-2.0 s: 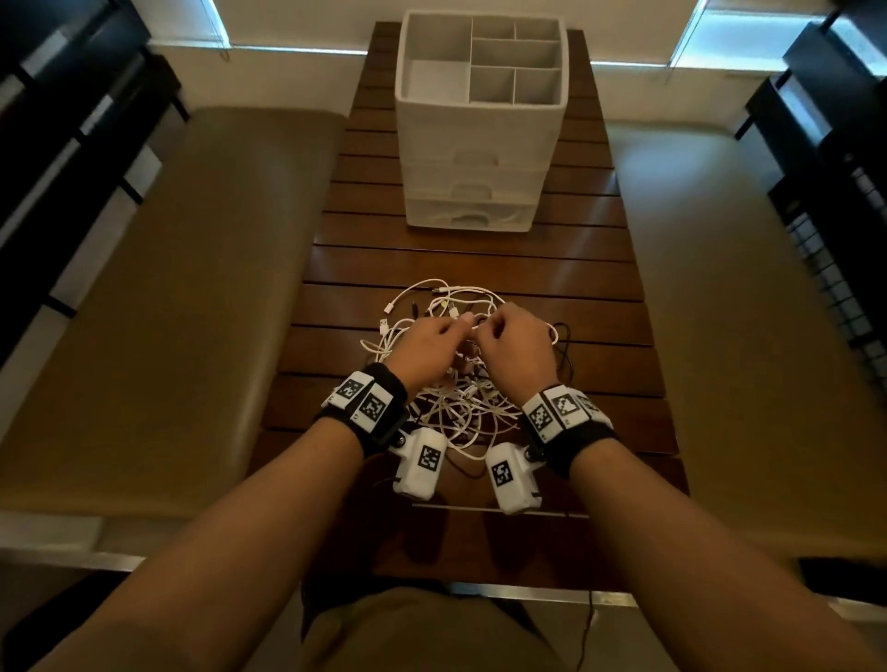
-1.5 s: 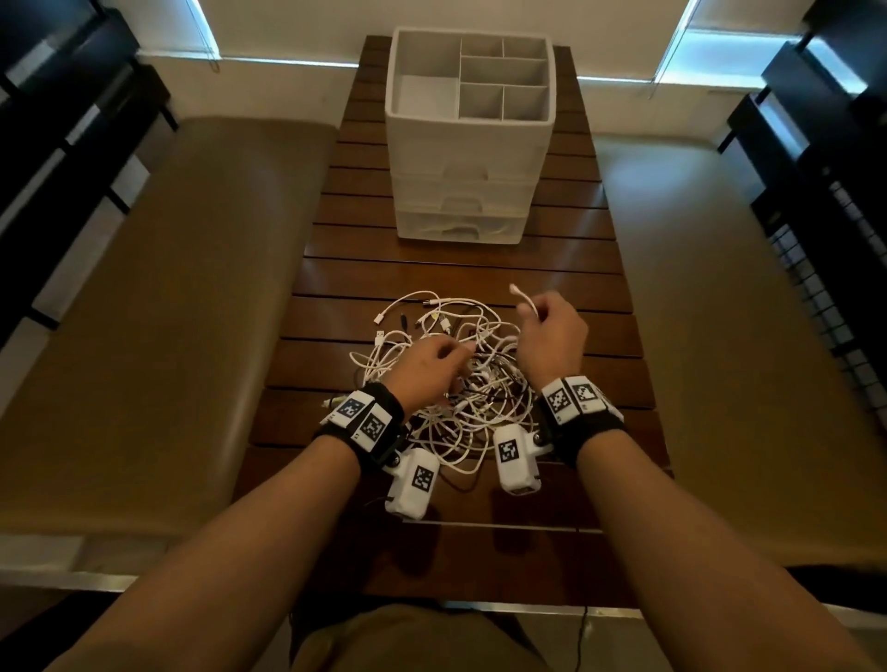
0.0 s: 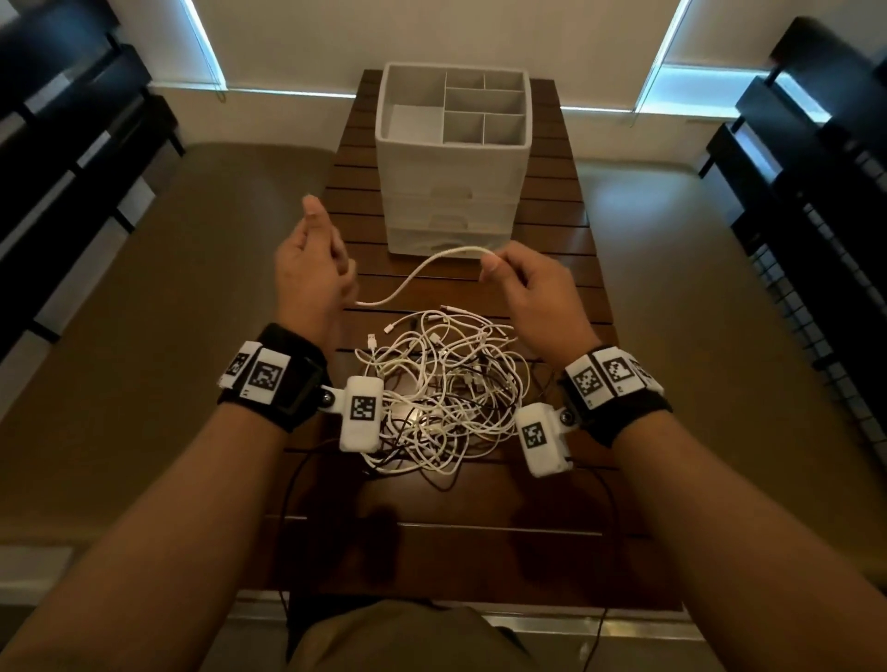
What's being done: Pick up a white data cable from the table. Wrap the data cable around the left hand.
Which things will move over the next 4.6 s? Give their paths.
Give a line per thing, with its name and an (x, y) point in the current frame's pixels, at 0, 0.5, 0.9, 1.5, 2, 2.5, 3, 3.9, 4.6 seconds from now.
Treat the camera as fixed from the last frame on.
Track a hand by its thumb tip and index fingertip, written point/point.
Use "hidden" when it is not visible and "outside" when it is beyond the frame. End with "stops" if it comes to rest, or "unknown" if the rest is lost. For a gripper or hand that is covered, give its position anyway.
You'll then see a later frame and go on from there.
white USB data cables: (413, 273) (371, 334) (338, 317) (397, 346) (421, 372) (418, 402) (423, 403) (401, 286) (450, 339)
tangled pile of cables: (446, 388) (444, 355) (434, 319) (443, 331) stops
left hand: (317, 201)/(339, 248) (366, 249)/(370, 288) (308, 237)/(333, 281) (375, 259)/(385, 309) (368, 260)/(365, 301) (393, 304)/(390, 333) (394, 300)/(428, 322) (393, 218)/(409, 244) (431, 301)/(455, 331)
right hand: (487, 255)/(487, 279) (423, 410)/(434, 373) (438, 337)/(450, 348) (404, 380)/(410, 335) (442, 408)/(472, 436) (479, 321)/(489, 321) (471, 227)/(470, 237) (448, 394)/(452, 393) (464, 277)/(447, 282)

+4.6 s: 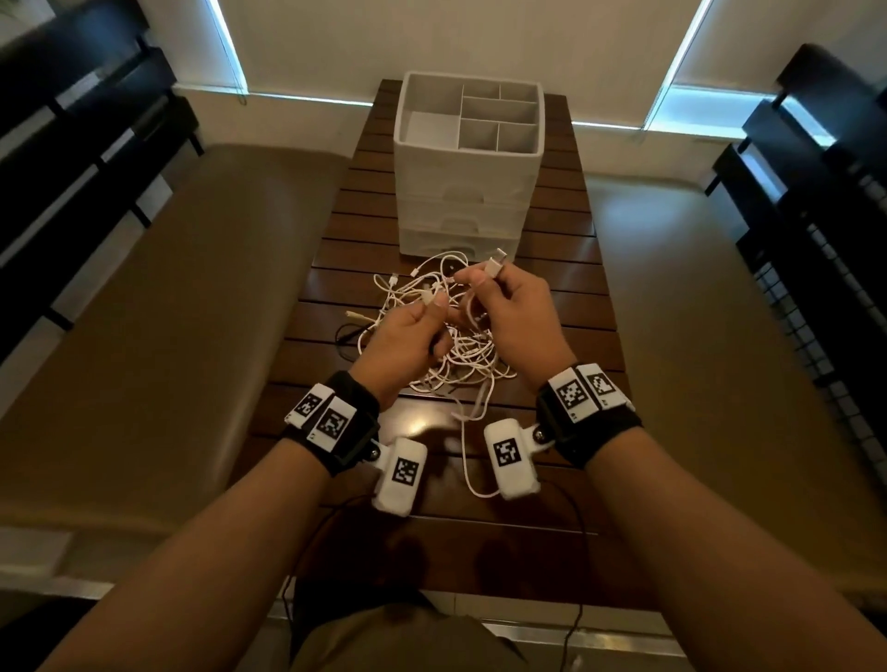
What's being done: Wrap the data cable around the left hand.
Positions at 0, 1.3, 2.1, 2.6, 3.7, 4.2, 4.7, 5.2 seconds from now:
white USB data cables: (460, 333) (410, 333) (410, 337) (392, 336) (404, 358) (416, 380) (429, 344) (423, 353)
left hand: (443, 296)/(465, 326) (381, 241)/(411, 257) (342, 208)/(354, 239) (324, 226)/(343, 271) (388, 249)/(414, 279) (398, 252)/(413, 294) (413, 230)/(422, 264) (410, 245)/(401, 292)
right hand: (476, 273)/(460, 278) (429, 334)/(432, 353) (476, 386)/(497, 405) (463, 360)/(489, 366) (517, 332)/(523, 339) (530, 343)/(537, 346) (414, 378)/(405, 346) (420, 382)/(421, 331)

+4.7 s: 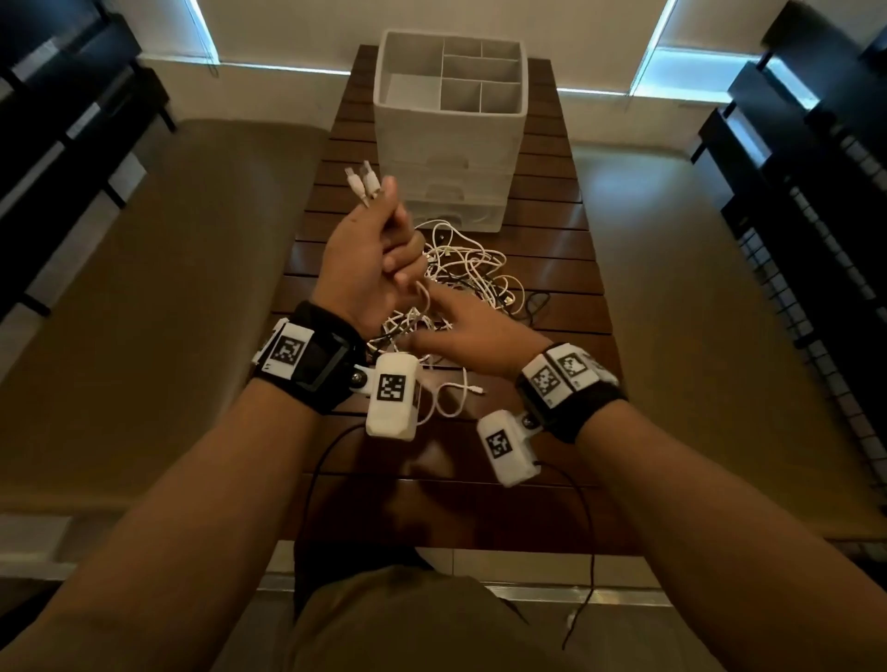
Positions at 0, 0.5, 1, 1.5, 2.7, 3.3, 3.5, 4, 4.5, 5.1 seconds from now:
white USB data cables: (416, 305) (411, 314) (415, 308) (413, 334) (407, 357) (413, 363) (415, 370) (419, 375) (432, 369) (439, 332)
left hand: (395, 186)/(406, 220) (393, 203)/(385, 250) (360, 202)/(349, 247) (340, 217)/(330, 252) (339, 228)/(328, 266) (375, 253)/(364, 293) (388, 264)/(375, 302) (406, 281)/(392, 308) (399, 259)/(431, 280) (439, 235)/(456, 260)
right hand: (403, 340)/(393, 309) (409, 345)/(409, 294) (464, 319)/(462, 351) (478, 369)/(512, 383) (481, 409)/(522, 430) (496, 356)/(500, 348) (497, 270)/(497, 276) (491, 263)/(492, 270) (474, 192)/(477, 198) (461, 333)/(472, 332)

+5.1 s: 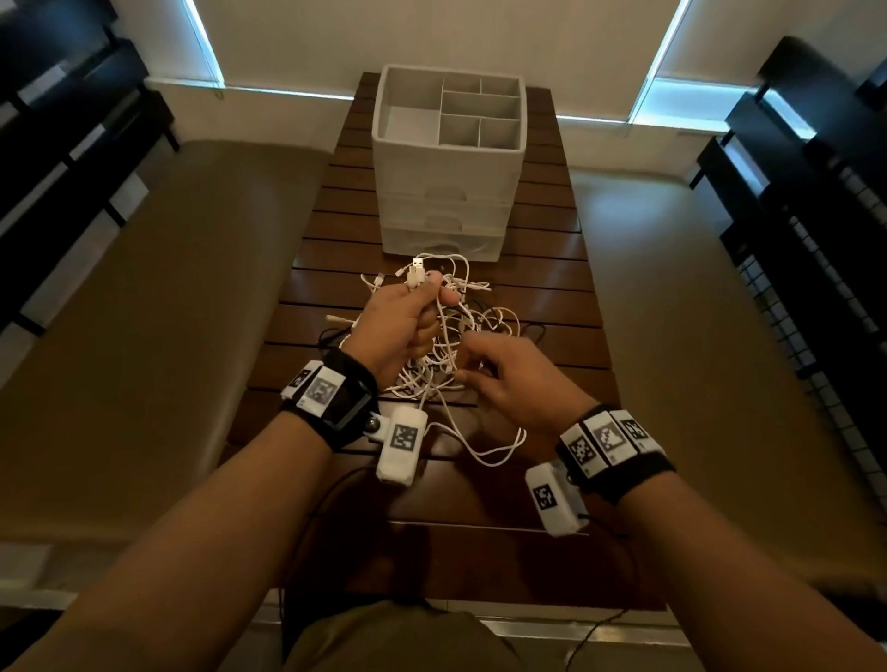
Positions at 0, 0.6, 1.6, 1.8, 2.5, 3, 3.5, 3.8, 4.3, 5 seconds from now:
white USB data cables: (432, 374) (422, 398) (428, 375) (428, 376) (423, 393) (422, 385) (426, 403) (410, 352) (402, 345) (400, 359)
left hand: (434, 275)/(451, 301) (438, 317)/(448, 348) (413, 270)/(443, 293) (421, 281)/(437, 304) (424, 288)/(436, 315) (428, 299)/(441, 317) (430, 340)/(439, 341) (404, 247)/(421, 274) (338, 248)/(351, 293) (290, 245)/(273, 284)
right hand: (455, 375)/(467, 374) (441, 254)/(439, 266) (447, 361)/(451, 358) (447, 367)/(449, 366) (445, 272)/(447, 259) (420, 291)/(421, 286) (394, 279)/(377, 262) (393, 287)/(391, 285) (409, 358)/(436, 384) (470, 389)/(492, 405)

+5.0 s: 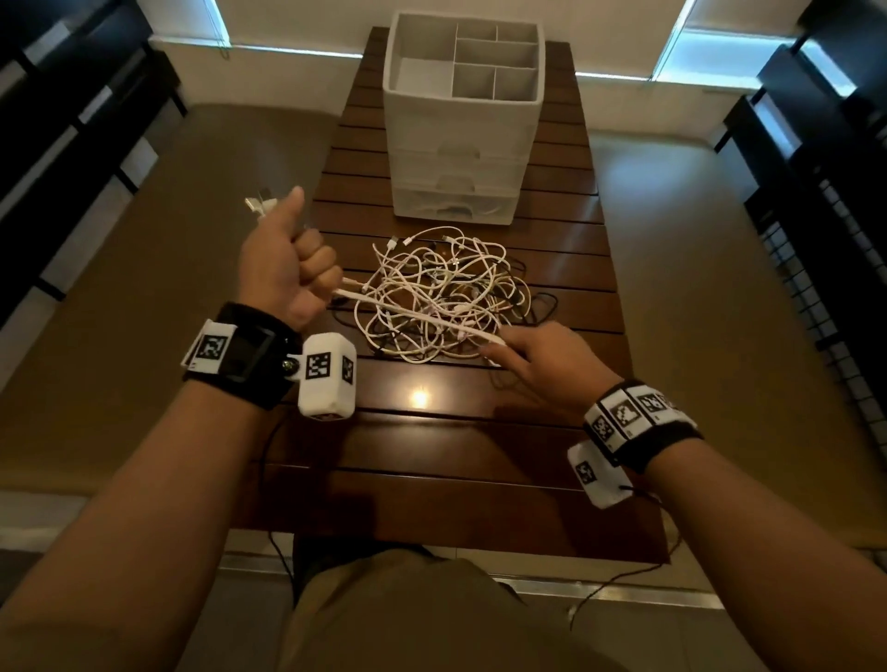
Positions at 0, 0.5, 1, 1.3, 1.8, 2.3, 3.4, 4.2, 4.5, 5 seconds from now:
white USB data cables: (413, 314) (418, 375) (469, 348) (407, 308) (417, 285) (399, 251) (405, 258) (445, 376) (428, 367) (421, 380)
left hand: (302, 197)/(286, 236) (358, 224)/(355, 263) (487, 290)/(465, 320) (417, 263)/(400, 299) (415, 270)/(399, 301) (380, 255)/(370, 284) (376, 261)/(367, 289) (465, 332)/(447, 360) (349, 256)/(352, 295) (381, 229)/(404, 277)
right hand: (482, 346)/(503, 363) (500, 279)/(516, 305) (468, 288)/(472, 281) (487, 292)/(503, 305) (495, 218)/(482, 222) (488, 206)/(495, 223) (518, 220)/(503, 230) (448, 369)/(441, 334) (536, 360)/(542, 364) (446, 407)/(433, 323)

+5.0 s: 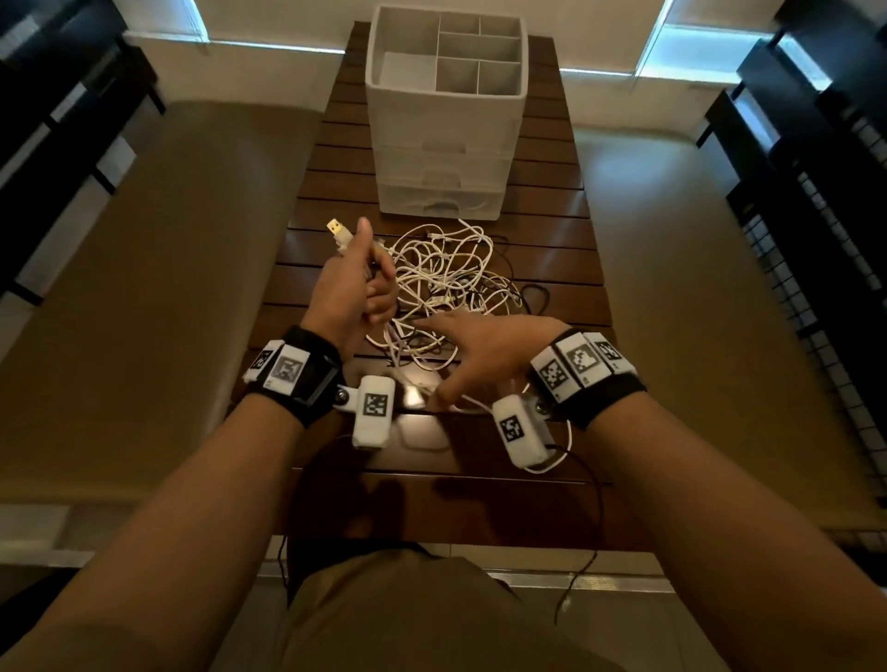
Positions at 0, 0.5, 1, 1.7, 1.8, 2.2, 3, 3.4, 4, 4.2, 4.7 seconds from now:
white USB data cables: (409, 377) (414, 332) (418, 379) (435, 410) (441, 409) (439, 375) (432, 372) (441, 370) (429, 355) (418, 339) (443, 352)
left hand: (365, 225)/(390, 273) (370, 211)/(363, 263) (381, 249)/(352, 283) (389, 273)/(414, 307) (395, 267)/(424, 300) (410, 208)/(443, 244) (388, 232)/(406, 245) (454, 257)/(433, 281) (431, 246)/(432, 279) (373, 212)/(390, 230) (435, 245)/(435, 285)
right hand: (435, 403)/(421, 319) (410, 346)/(439, 373) (438, 384)/(445, 389) (452, 171)/(446, 193) (461, 158)/(453, 179) (446, 283)/(447, 295) (487, 284)/(488, 327) (450, 295)/(467, 328) (436, 335)/(459, 350) (446, 369)/(462, 375) (439, 243)/(434, 288)

